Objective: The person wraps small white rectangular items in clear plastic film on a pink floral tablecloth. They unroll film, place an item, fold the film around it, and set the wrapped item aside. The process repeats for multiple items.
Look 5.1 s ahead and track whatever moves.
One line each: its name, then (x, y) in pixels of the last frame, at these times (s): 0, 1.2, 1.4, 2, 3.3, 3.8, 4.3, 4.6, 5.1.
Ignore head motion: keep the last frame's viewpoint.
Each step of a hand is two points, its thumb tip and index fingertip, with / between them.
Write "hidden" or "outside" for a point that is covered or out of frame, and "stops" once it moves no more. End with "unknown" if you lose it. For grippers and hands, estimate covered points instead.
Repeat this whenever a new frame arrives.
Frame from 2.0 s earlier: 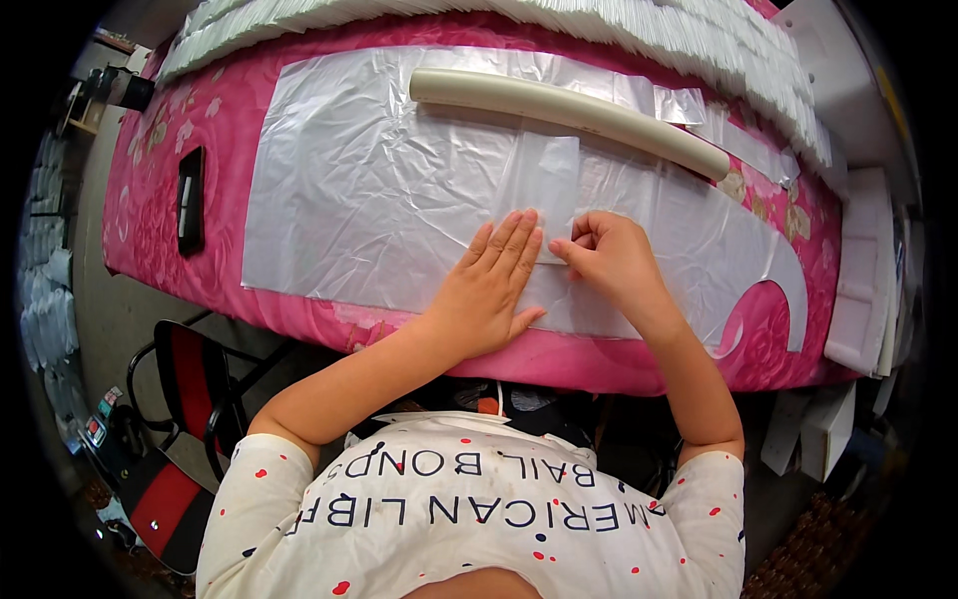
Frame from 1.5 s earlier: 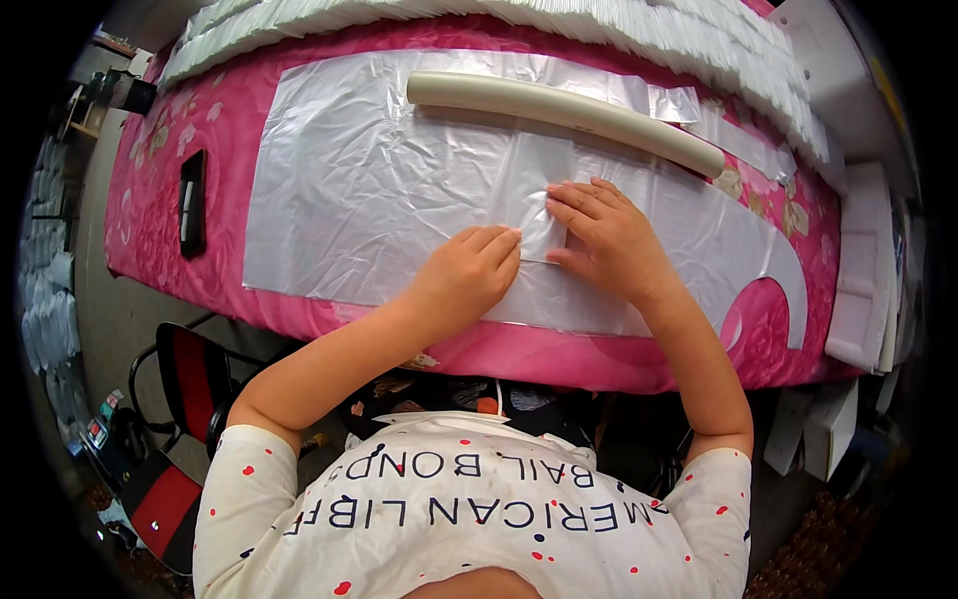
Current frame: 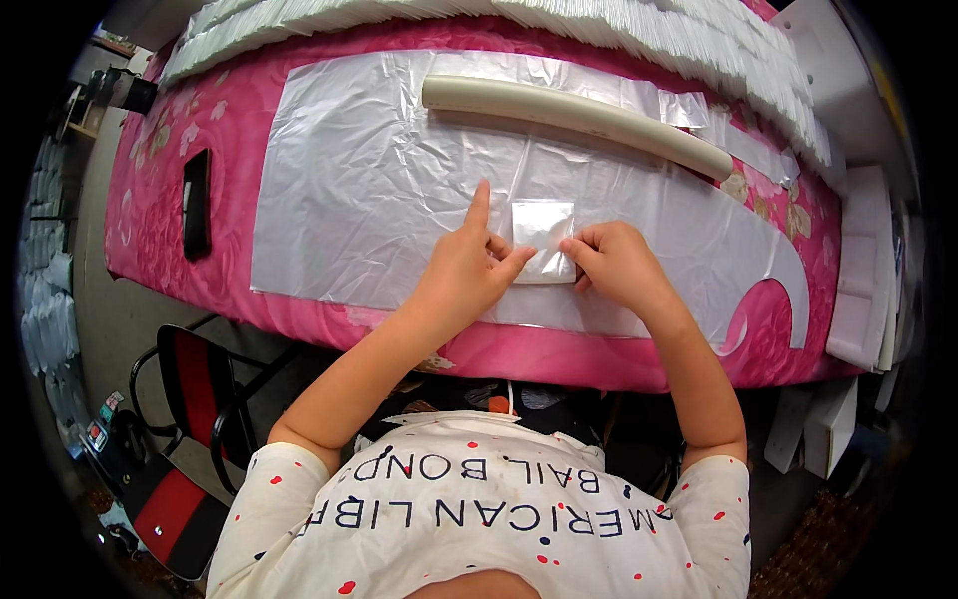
cream plastic tube: (582, 114) (582, 114) (582, 114) (582, 114) (582, 114) (582, 114) (582, 114) (582, 114) (557, 113)
folded white plastic packet: (543, 240) (568, 240) (516, 266) (480, 350) (835, 164) stops
left hand: (519, 252)/(485, 185) (495, 326)/(474, 256) (427, 372)/(440, 366) (454, 367)/(459, 335) (438, 322)/(424, 260) (370, 220)/(347, 160) (354, 219)/(326, 161) (350, 219)/(326, 163) (571, 140)/(602, 96)
right hand: (563, 242)/(573, 269) (536, 238)/(557, 193) (453, 283)/(475, 215) (521, 350)/(507, 329) (848, 170)/(843, 176) (581, 307)/(593, 251) (702, 262)/(729, 223) (768, 261)/(788, 245) (778, 292)/(786, 279)

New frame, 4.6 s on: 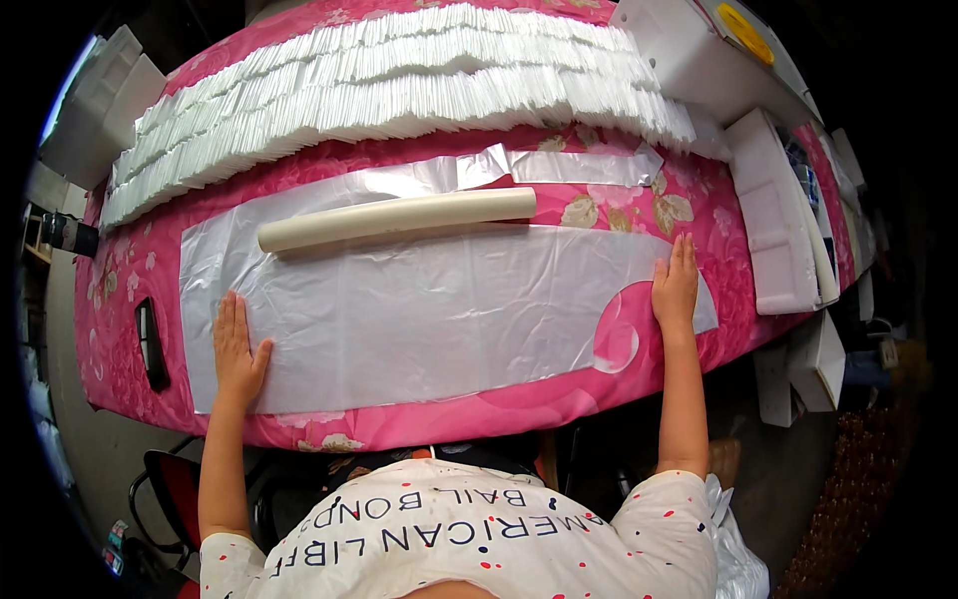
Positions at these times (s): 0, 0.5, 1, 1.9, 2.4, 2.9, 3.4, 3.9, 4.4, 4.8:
cream plastic tube: (394, 216) (392, 215) (454, 310) (453, 315) (466, 315) (472, 321) (461, 325) stops
translucent white plastic sheet: (401, 299) (401, 299) (398, 286) (376, 283) (366, 288) (364, 292) (349, 296) (349, 296) (349, 289) (333, 308)
left hand: (267, 340)/(238, 298) (413, 232)/(425, 185) (447, 358)/(489, 351) (239, 334)/(235, 312) (362, 380)/(369, 329) (306, 326)/(287, 310) (438, 321)/(434, 273) (437, 323)/(430, 273) stops
right hand: (658, 261)/(677, 236) (681, 284)/(688, 268) (665, 294)/(672, 293) (462, 433)/(495, 421) (469, 432)/(492, 422) (472, 435)/(498, 429) (462, 435)/(498, 430) (445, 189)/(451, 224) (561, 138)/(561, 132) (646, 111)/(630, 89)

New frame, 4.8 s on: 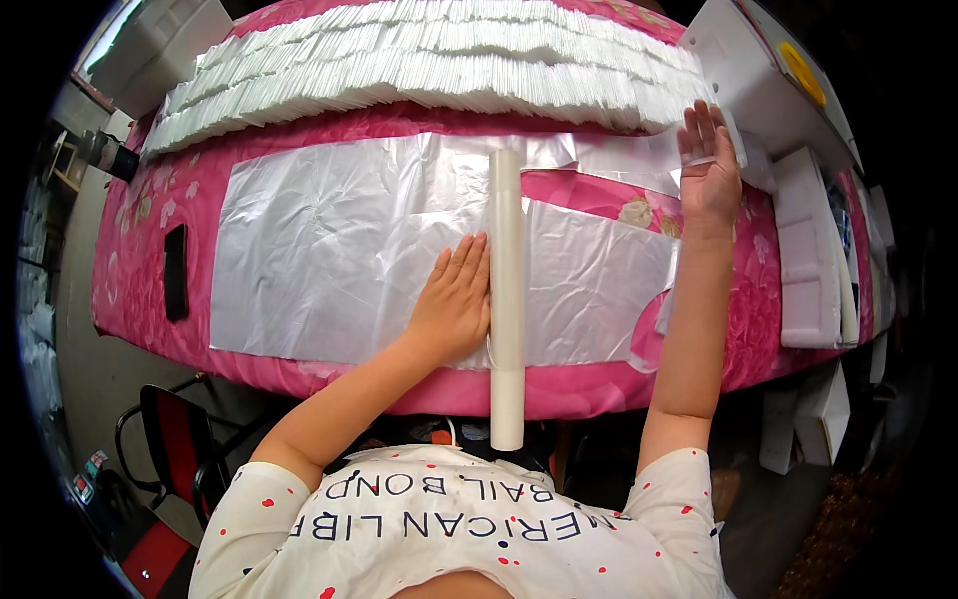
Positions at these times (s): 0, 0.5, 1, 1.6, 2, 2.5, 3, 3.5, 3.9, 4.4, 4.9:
cream plastic tube: (507, 295) (507, 295) (518, 299) (287, 307) (257, 287) (246, 289) (386, 280) (405, 346) (394, 362) (384, 424) (475, 315)
translucent white plastic sheet: (397, 252) (381, 249) (360, 259) (277, 264) (267, 248) (251, 234) (396, 225) (425, 313) (409, 339) (583, 259) (486, 278)
left hand: (482, 298)/(482, 247) (497, 294)/(496, 245) (493, 296)/(484, 230) (194, 360)/(205, 328) (254, 392)/(222, 360) (238, 418)/(292, 370) (335, 391)/(384, 360) (366, 425)/(376, 423) (369, 437)/(375, 426) (337, 473)/(347, 458) (445, 349)/(456, 301)
right hand: (714, 128)/(702, 106) (255, 311)/(251, 282) (526, 323)/(516, 274) (269, 415)/(242, 383) (249, 313)/(232, 281) (211, 241)/(220, 229) (344, 260)/(353, 240) (511, 194)/(512, 185) (476, 241)/(478, 247) (661, 189)/(660, 196) (542, 177)/(542, 184)

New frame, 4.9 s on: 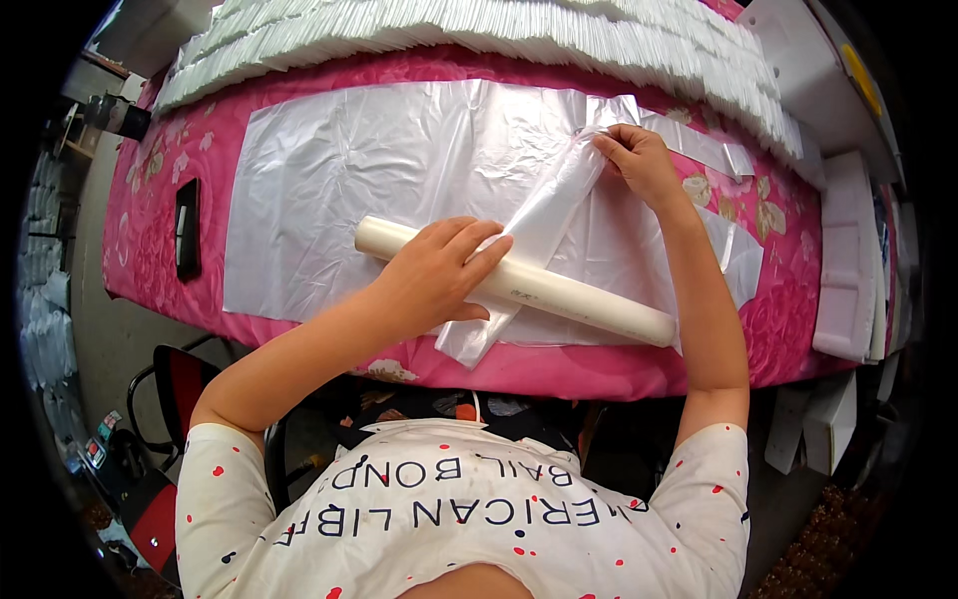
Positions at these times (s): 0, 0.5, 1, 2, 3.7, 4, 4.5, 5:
cream plastic tube: (516, 282) (526, 257) (699, 220) (561, 144) stops
translucent white plastic sheet: (531, 243) (529, 237) (531, 246) (515, 275) (525, 228) (525, 225) (516, 277) (518, 277)
left hand: (485, 319)/(501, 267) (505, 410)/(525, 335) (502, 405)/(529, 326) (471, 395)/(500, 375) (507, 304)/(516, 241) (490, 292)/(506, 271) (485, 345)/(504, 318) (486, 320)/(511, 284)
right hand: (596, 139)/(594, 146) (592, 164)/(603, 131) (692, 252)/(707, 221) (552, 319)/(512, 293) (540, 273)/(530, 230) (557, 257)/(538, 223) (543, 308)/(532, 295) (546, 302)/(539, 290)

